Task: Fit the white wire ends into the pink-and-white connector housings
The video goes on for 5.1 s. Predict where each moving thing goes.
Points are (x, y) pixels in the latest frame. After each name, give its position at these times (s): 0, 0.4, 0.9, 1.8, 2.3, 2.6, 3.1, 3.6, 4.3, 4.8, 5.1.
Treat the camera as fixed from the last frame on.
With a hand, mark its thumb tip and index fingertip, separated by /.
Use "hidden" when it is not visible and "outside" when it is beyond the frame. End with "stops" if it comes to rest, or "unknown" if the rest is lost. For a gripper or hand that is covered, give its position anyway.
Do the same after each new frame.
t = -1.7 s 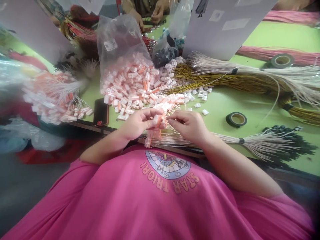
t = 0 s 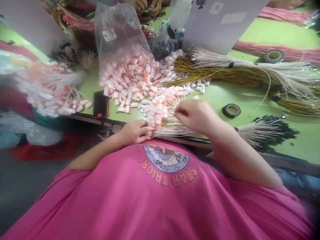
taped white wire bundle with pink and black connectors: (235, 131) (219, 130) (218, 130) (222, 125) (226, 124) (227, 125) stops
pink-and-white connector housing: hidden hidden hidden hidden hidden hidden hidden hidden (137, 103) (137, 103) (153, 115)
left hand: (150, 137)/(152, 130) (151, 122)/(157, 115) (152, 121)/(158, 114) (133, 108)/(134, 108) (157, 107)/(160, 109) (159, 110)/(157, 109) (162, 116)/(159, 110) (163, 118)/(161, 112) (138, 105)/(137, 101) (135, 102)/(138, 96) (156, 118)/(156, 110)
right hand: (176, 116)/(176, 118) (160, 139)/(162, 130) (161, 133)/(162, 135) (167, 112)/(169, 113) (168, 112)/(170, 113) (169, 113)/(173, 115) (170, 114)/(174, 117) (167, 113)/(174, 118) (167, 112)/(172, 116) (169, 115)/(175, 116) (171, 116)/(173, 117)

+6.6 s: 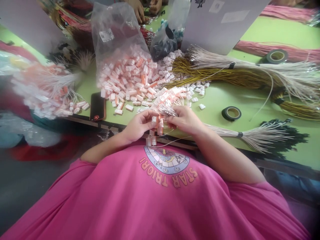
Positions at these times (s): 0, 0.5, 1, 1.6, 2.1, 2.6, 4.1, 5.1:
left hand: (159, 122)/(158, 117) (161, 122)/(160, 118) (160, 123)/(161, 118) (162, 123)/(161, 120) (160, 124)/(157, 120) (163, 125)/(159, 122) (155, 131)/(157, 126) (154, 121)/(153, 116)
right hand: (167, 119)/(166, 121) (166, 121)/(166, 122) (166, 123)/(167, 125) (167, 120)/(170, 122) (168, 121)/(171, 123) (166, 122)/(167, 125) (162, 122)/(165, 126) (163, 119)/(164, 121)

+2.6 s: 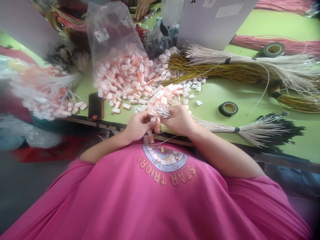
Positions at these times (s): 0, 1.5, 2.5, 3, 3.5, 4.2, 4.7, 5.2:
pink-and-white connector housing: hidden hidden hidden hidden hidden (146, 115) (151, 116) (153, 120)
left hand: (159, 122)/(155, 120) (151, 128)/(154, 124) (149, 118)/(149, 113) (159, 120)/(157, 121) (136, 112)/(137, 109) (149, 118)/(148, 112) (155, 117)/(156, 113) (159, 120)/(158, 120)
right hand: (162, 119)/(163, 121) (158, 119)/(161, 123) (159, 116)/(160, 118) (158, 120)/(159, 123) (158, 117)/(158, 116) (162, 116)/(163, 118) (159, 116)/(162, 119) (160, 119)/(161, 122)

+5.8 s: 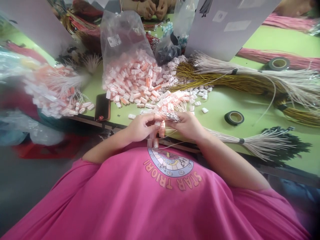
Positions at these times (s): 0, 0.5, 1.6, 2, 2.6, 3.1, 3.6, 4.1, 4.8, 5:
pink-and-white connector housing: hidden hidden (159, 115) (163, 112) (165, 119) (163, 120) (163, 120) (163, 121) hidden hidden
pink-and-white connector housing: hidden hidden hidden hidden hidden hidden hidden hidden (146, 115) (152, 122)
left hand: (160, 125)/(162, 122) (126, 102)/(127, 98) (161, 115)/(162, 112) (163, 113)/(164, 106) (167, 120)/(167, 118) (169, 120)/(167, 120) (167, 121)/(166, 122) (160, 122)/(163, 120) (147, 116)/(148, 114) (155, 119)/(155, 118)
right hand: (166, 122)/(168, 125) (169, 119)/(173, 123) (170, 118)/(174, 122) (172, 117)/(173, 122) (170, 119)/(172, 123) (169, 120)/(170, 124) (168, 121)/(167, 125) (168, 118)/(168, 121) (167, 120)/(167, 120) (167, 123)/(165, 122)

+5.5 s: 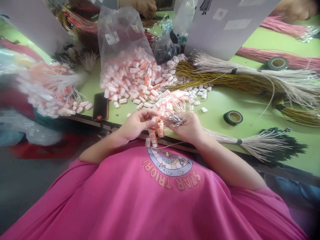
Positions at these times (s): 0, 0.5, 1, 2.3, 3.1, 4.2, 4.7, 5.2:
pink-and-white connector housing: hidden hidden hidden hidden hidden hidden (142, 100) (149, 109)
left hand: (158, 123)/(157, 117) (161, 125)/(161, 120) (144, 118)/(146, 111) (164, 119)/(163, 113) (166, 123)/(167, 117) (164, 133)/(163, 135) (147, 105)/(148, 103) (151, 111)/(153, 106)
right hand: (167, 123)/(167, 127) (165, 123)/(166, 126) (171, 114)/(173, 116) (171, 117)/(171, 119) (170, 119)/(170, 123) (171, 119)/(173, 122) (172, 122)/(174, 124) (171, 120)/(174, 120)

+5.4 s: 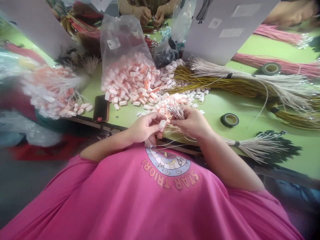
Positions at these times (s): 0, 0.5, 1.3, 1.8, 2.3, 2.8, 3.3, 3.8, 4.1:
left hand: (164, 126)/(165, 121) (168, 122)/(168, 118) (168, 125)/(168, 122) (167, 123)/(166, 120) (166, 125)/(167, 127) (137, 106)/(140, 102) (163, 121)/(162, 117) (166, 122)/(164, 117) (167, 125)/(166, 123)
right hand: (170, 122)/(171, 118) (172, 122)/(170, 117) (171, 122)/(173, 123) (172, 121)/(170, 124) (171, 123)/(167, 127) (169, 120)/(171, 122) (171, 121)/(179, 125) (171, 121)/(175, 125) (170, 123)/(171, 126)

